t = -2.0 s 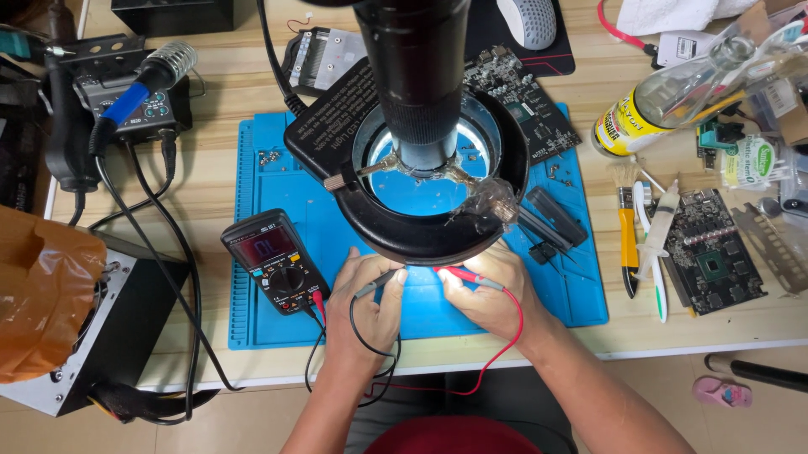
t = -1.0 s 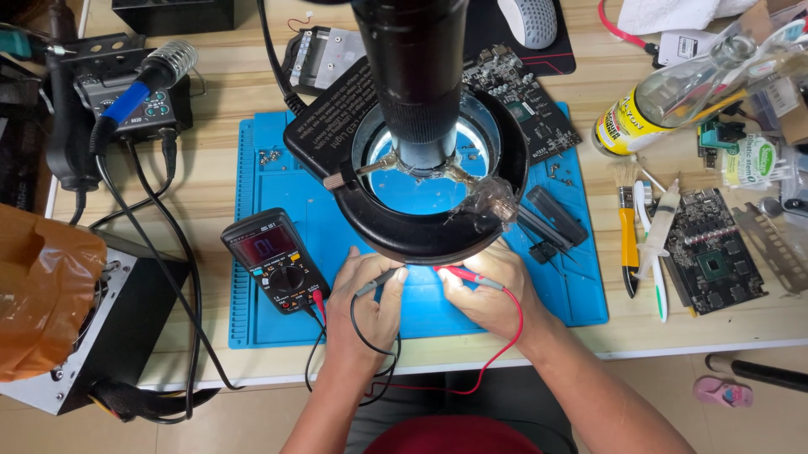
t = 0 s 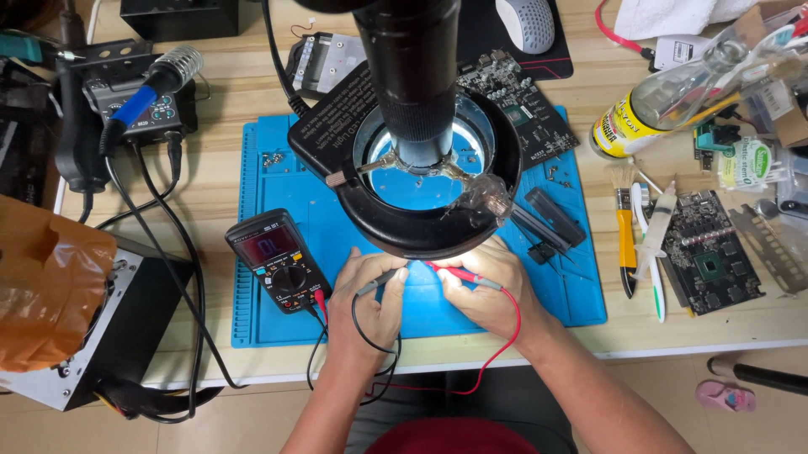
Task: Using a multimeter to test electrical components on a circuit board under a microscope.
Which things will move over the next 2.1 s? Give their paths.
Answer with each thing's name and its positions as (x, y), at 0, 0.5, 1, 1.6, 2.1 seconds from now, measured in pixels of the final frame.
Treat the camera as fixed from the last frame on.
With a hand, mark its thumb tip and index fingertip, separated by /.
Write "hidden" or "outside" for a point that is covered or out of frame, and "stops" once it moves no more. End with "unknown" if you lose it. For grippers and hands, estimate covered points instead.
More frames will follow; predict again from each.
red multimeter probe: (466, 276) (463, 281) (442, 312) (426, 308) (422, 310)
black multimeter probe: (377, 281) (372, 292) (402, 315) (376, 319) (367, 318)
left hand: (400, 273)/(403, 267) (396, 279)/(402, 263) (398, 293)/(417, 282) (394, 288)/(409, 274) (387, 288)/(402, 273)
right hand: (449, 272)/(433, 262) (438, 276)/(436, 270) (431, 308)/(416, 294) (425, 274)/(415, 267) (416, 263)/(423, 268)

